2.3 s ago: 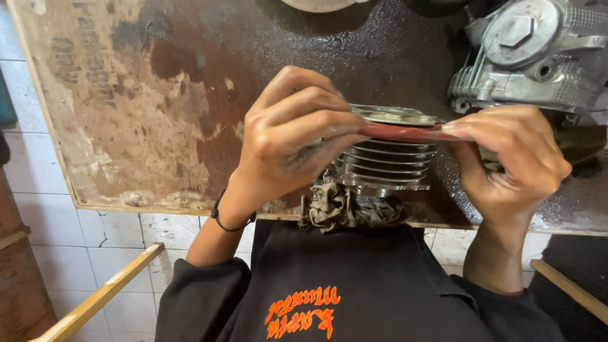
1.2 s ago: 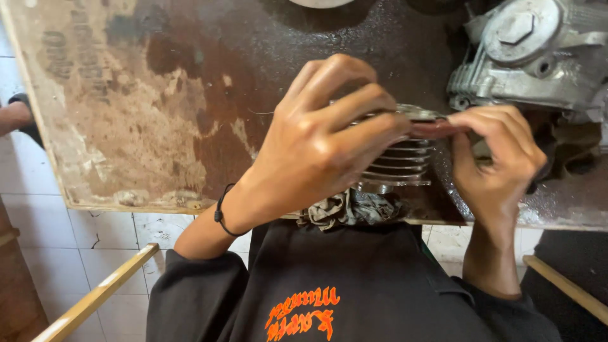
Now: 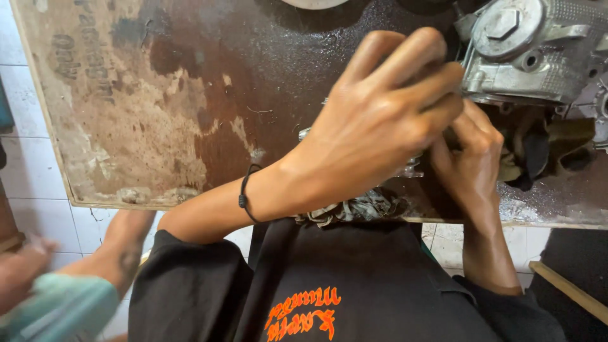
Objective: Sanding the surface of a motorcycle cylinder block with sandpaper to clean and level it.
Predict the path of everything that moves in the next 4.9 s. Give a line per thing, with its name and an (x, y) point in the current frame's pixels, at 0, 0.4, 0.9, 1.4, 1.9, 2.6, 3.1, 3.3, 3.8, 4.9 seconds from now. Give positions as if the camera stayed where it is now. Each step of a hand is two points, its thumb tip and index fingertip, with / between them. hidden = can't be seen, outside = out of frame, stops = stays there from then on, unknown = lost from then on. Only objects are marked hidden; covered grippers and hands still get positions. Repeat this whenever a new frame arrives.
red-brown folded sandpaper: (428, 115) (426, 116) (427, 109) (413, 98) (411, 105) (419, 120) (440, 121) (458, 124) (434, 134) (356, 208)
finned metal cylinder block: (407, 165) (407, 165) (407, 165) (407, 165) (407, 165) (407, 165) (407, 165) (407, 165) (407, 165) (371, 136)
left hand: (437, 122)/(447, 95) (389, 127)/(402, 109) (401, 111)/(399, 95) (378, 114)/(370, 102) (379, 105)/(379, 88) (398, 126)/(383, 60) (430, 136)/(443, 93) (431, 138)/(441, 112) (418, 164)/(440, 102) (367, 175)/(334, 91)
right hand: (434, 122)/(441, 107) (429, 116)/(429, 108) (441, 116)/(440, 112) (435, 102)/(443, 89) (414, 114)/(427, 99) (436, 113)/(444, 97) (426, 126)/(443, 125) (422, 134)/(438, 126) (442, 146)/(465, 120) (361, 206)/(352, 191)

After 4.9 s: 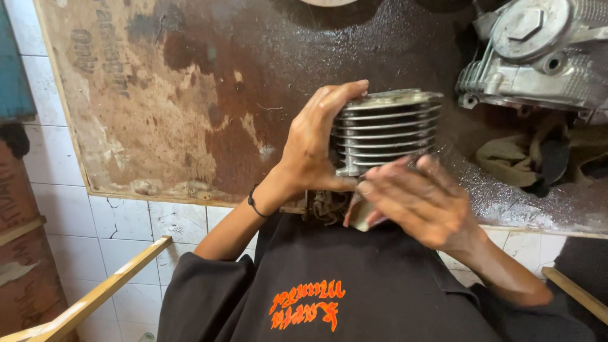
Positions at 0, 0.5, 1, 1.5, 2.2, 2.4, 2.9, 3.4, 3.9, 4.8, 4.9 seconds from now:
red-brown folded sandpaper: (366, 207) (400, 167) (407, 167) (444, 106) (398, 169) (381, 170) (410, 161) (362, 167) (366, 170) (412, 167) (412, 168)
finned metal cylinder block: (386, 135) (393, 102) (398, 92) (393, 122) (393, 103) (398, 97) (393, 104) (399, 102) (397, 104) (393, 103) (390, 101)
left hand: (379, 174)/(351, 87) (385, 151)/(358, 53) (383, 114)/(396, 33) (382, 109)/(404, 62) (369, 100)/(389, 74) (360, 125)/(359, 58) (384, 170)/(373, 69) (372, 152)/(371, 74) (367, 163)/(375, 68) (355, 162)/(343, 117) (367, 162)/(331, 96)
right hand: (372, 206)/(363, 189) (403, 164)/(407, 147) (423, 154)/(418, 134) (460, 120)/(460, 100) (416, 163)/(409, 145) (401, 176)/(388, 159) (428, 166)/(420, 146) (378, 174)/(362, 161) (376, 180)/(362, 166) (412, 179)/(419, 177) (416, 177)/(425, 183)

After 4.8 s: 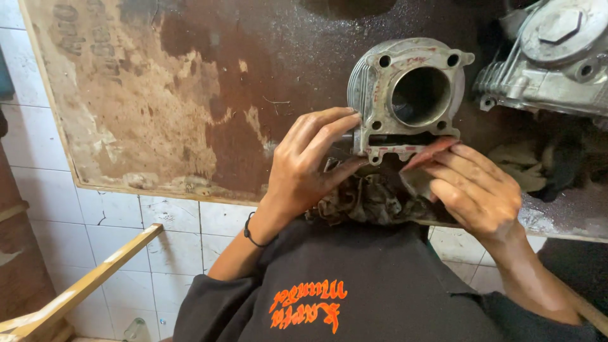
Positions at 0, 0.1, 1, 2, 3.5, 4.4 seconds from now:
red-brown folded sandpaper: (424, 166) (423, 166) (446, 183) (407, 187) (431, 131) (443, 160)
finned metal cylinder block: (410, 98) (408, 97) (390, 114) (389, 124) (387, 127) (394, 127)
left hand: (363, 161)/(354, 114) (377, 162)/(342, 90) (361, 164)/(340, 124) (360, 172)/(337, 134) (361, 179)/(336, 141) (377, 177)/(369, 82)
right hand: (423, 179)/(432, 178) (427, 176)/(436, 183) (464, 207)/(466, 182) (421, 194)/(431, 202) (448, 150)/(442, 158) (447, 158)/(445, 137)

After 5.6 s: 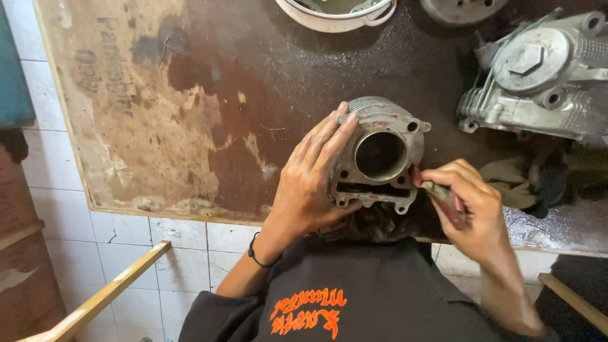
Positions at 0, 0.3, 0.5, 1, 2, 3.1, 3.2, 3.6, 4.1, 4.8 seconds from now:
red-brown folded sandpaper: (440, 197) (433, 188) (448, 169) (436, 160) (443, 169) (416, 191) (419, 179) (423, 200) (428, 187) (473, 197)
left hand: (365, 200)/(351, 118) (366, 201)/(351, 118) (367, 199)/(352, 118) (367, 198)/(351, 119) (366, 196)/(351, 118) (371, 196)/(338, 118) (371, 197)/(338, 117) (371, 193)/(335, 116) (371, 198)/(336, 122) (355, 203)/(372, 199)
right hand: (427, 184)/(424, 170) (432, 175)/(428, 163) (432, 173)/(425, 165) (436, 152)/(432, 139) (433, 166)/(425, 156) (408, 191)/(412, 177) (414, 176)/(417, 160) (417, 201)/(406, 187) (406, 203)/(408, 182) (463, 193)/(488, 195)

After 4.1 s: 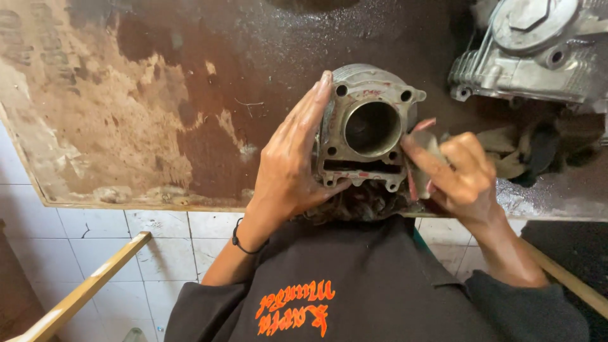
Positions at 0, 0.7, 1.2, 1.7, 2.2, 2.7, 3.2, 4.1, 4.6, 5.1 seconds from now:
red-brown folded sandpaper: (422, 160) (472, 170) (438, 185) (397, 198) (397, 193) (408, 191) (401, 185) (403, 187) (453, 179) (399, 186)
left hand: (362, 174)/(323, 85) (345, 179)/(364, 175) (350, 185)/(367, 178) (358, 173)/(358, 166) (355, 175)/(358, 163) (355, 176)/(358, 165) (356, 176)/(359, 163) (355, 178)/(358, 167) (384, 180)/(371, 167) (347, 191)/(328, 152)
right hand: (397, 177)/(401, 155) (462, 165)/(488, 167) (426, 189)/(439, 178) (407, 196)/(400, 186) (399, 209)/(389, 183) (407, 209)/(403, 188) (402, 200)/(396, 182) (398, 197)/(395, 179) (453, 179)/(454, 167) (403, 190)/(408, 185)

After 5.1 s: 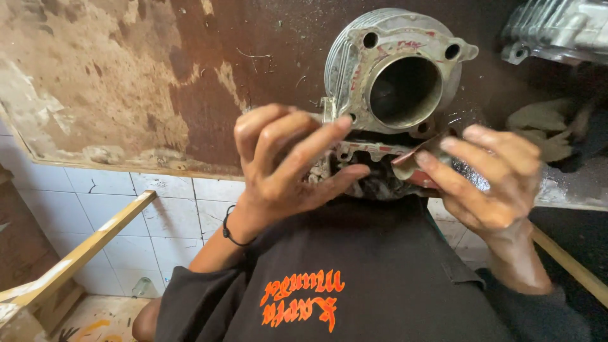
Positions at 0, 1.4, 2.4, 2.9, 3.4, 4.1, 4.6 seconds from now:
red-brown folded sandpaper: (420, 163) (405, 162) (397, 115) (402, 55) (433, 67) (382, 124) hidden
left hand: (360, 168)/(341, 121) (376, 139)/(343, 72) (368, 132)/(341, 69) (369, 136)/(342, 68) (361, 133)/(338, 67) (364, 133)/(336, 69) (365, 141)/(336, 70)
right hand: (424, 168)/(431, 162) (429, 153)/(410, 145) (406, 132)/(421, 130) (407, 68)/(397, 47) (434, 77)/(426, 31) (384, 146)/(380, 97) (344, 171)/(349, 76)

